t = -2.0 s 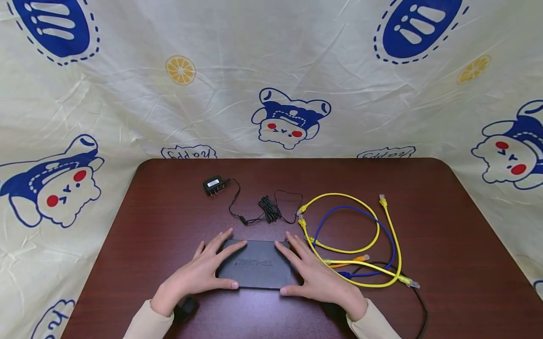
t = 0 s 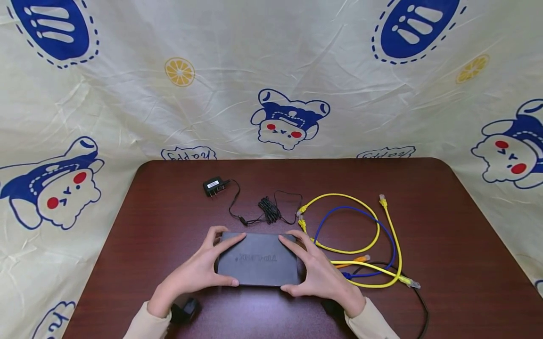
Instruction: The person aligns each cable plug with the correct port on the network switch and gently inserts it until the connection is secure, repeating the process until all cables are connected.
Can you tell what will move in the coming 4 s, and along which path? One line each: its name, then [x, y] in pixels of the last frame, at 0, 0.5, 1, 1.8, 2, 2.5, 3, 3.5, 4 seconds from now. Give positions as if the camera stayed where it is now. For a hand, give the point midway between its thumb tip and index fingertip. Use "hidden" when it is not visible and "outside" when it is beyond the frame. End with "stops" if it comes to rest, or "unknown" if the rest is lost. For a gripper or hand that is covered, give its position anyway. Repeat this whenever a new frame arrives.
gray network switch: [258, 259] [262, 249] [266, 241] [263, 241] [264, 244] [266, 252] [266, 253] [265, 248] [263, 240]
left hand: [253, 254] [256, 244] [260, 236] [254, 233] [254, 233] [255, 236] [254, 230] [253, 225] [263, 228]
right hand: [289, 261] [295, 252] [296, 246] [298, 244] [302, 241] [304, 244] [303, 248] [300, 250] [298, 247]

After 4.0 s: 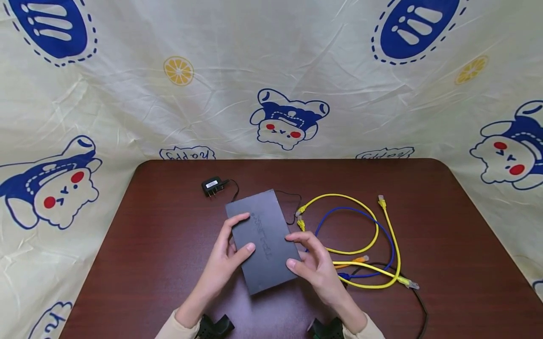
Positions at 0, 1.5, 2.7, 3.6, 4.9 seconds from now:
gray network switch: [262, 240] [253, 245] [230, 246] [216, 253] [215, 255]
black power adapter cable: [288, 194] [288, 194] [288, 194] [288, 194] [268, 205]
left hand: [262, 228] [258, 225] [236, 227] [221, 233] [220, 234]
right hand: [297, 248] [280, 257] [284, 232] [276, 222] [267, 223]

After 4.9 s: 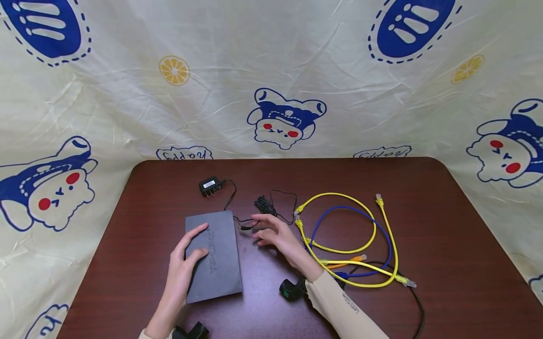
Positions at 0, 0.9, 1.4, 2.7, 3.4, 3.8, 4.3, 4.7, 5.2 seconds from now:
gray network switch: [213, 255] [224, 256] [233, 259] [236, 261] [237, 262] [237, 263] [237, 261] stops
left hand: [217, 234] [230, 235] [240, 237] [245, 238] [246, 239] [246, 241] [245, 240] stops
right hand: [265, 223] [292, 225] [291, 224] [286, 223] [285, 223] [283, 225] [281, 223] [279, 219] [303, 215]

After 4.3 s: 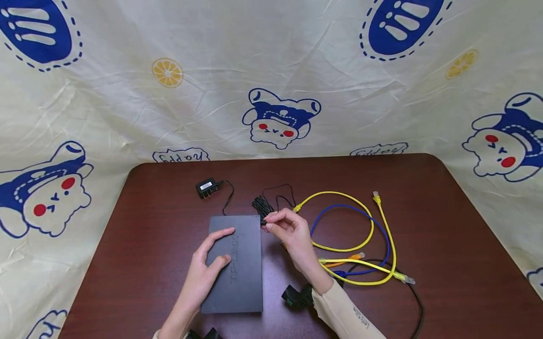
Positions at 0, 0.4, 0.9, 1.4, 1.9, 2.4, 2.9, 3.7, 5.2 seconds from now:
long yellow ethernet cable: [376, 283] [376, 283] [376, 283] [376, 283] [376, 283] [376, 283] [380, 280] [384, 263] [366, 250]
right hand: [277, 223] [275, 219] [299, 214] [316, 220] [314, 230] [310, 235] [312, 235] [318, 228] [293, 229]

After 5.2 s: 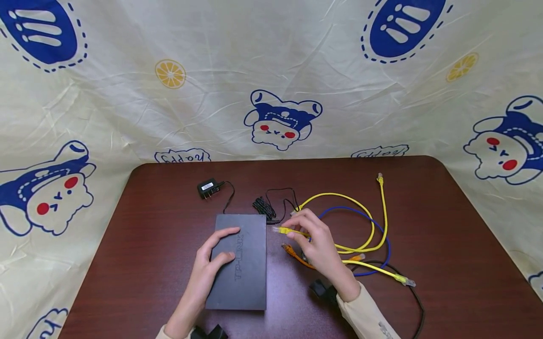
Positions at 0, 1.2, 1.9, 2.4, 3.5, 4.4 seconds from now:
long yellow ethernet cable: [367, 250] [360, 246] [360, 245] [359, 243] [355, 236] [353, 234]
right hand: [294, 230] [290, 230] [288, 228] [286, 223] [292, 224] [305, 217]

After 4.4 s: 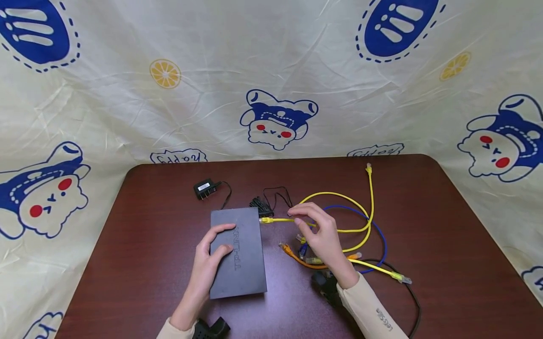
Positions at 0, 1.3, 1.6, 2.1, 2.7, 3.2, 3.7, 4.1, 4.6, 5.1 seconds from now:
short yellow ethernet cable: [364, 264] [364, 264] [364, 264] [364, 264] [365, 261] [364, 252] [336, 244] [324, 240] [328, 248] [353, 239]
right hand: [301, 216] [329, 256] [328, 259] [326, 258] [328, 256] [330, 249] [331, 239] [322, 237] [315, 237] [311, 236]

